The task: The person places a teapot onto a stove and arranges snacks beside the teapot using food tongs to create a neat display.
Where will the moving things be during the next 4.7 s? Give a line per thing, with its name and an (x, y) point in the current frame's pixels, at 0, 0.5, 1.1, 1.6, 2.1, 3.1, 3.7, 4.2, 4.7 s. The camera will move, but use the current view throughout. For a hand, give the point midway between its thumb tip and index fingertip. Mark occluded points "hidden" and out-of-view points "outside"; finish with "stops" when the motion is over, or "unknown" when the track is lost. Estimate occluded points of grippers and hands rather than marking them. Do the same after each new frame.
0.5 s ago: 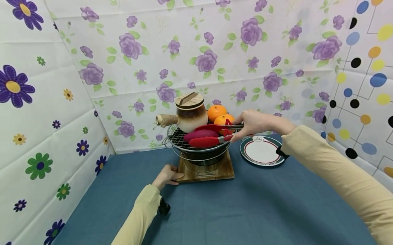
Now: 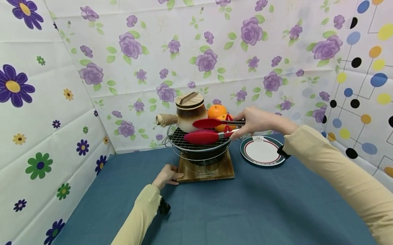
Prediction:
red-tipped food tongs: (227, 129) (232, 118) (253, 112) (267, 114) (278, 119) (298, 130) (307, 138) (312, 145) (312, 148)
right hand: (228, 131) (231, 125) (249, 120) (261, 121) (272, 126) (295, 137) (302, 145) (306, 151) (305, 152)

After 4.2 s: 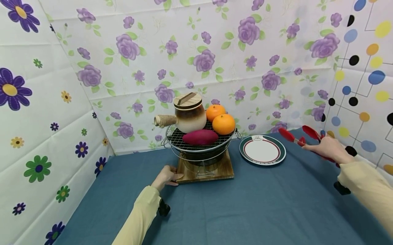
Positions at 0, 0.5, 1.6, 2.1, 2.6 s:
red-tipped food tongs: (311, 144) (311, 147) (310, 150) (310, 152) hidden
right hand: (305, 150) (304, 151) (303, 156) (302, 159) unknown

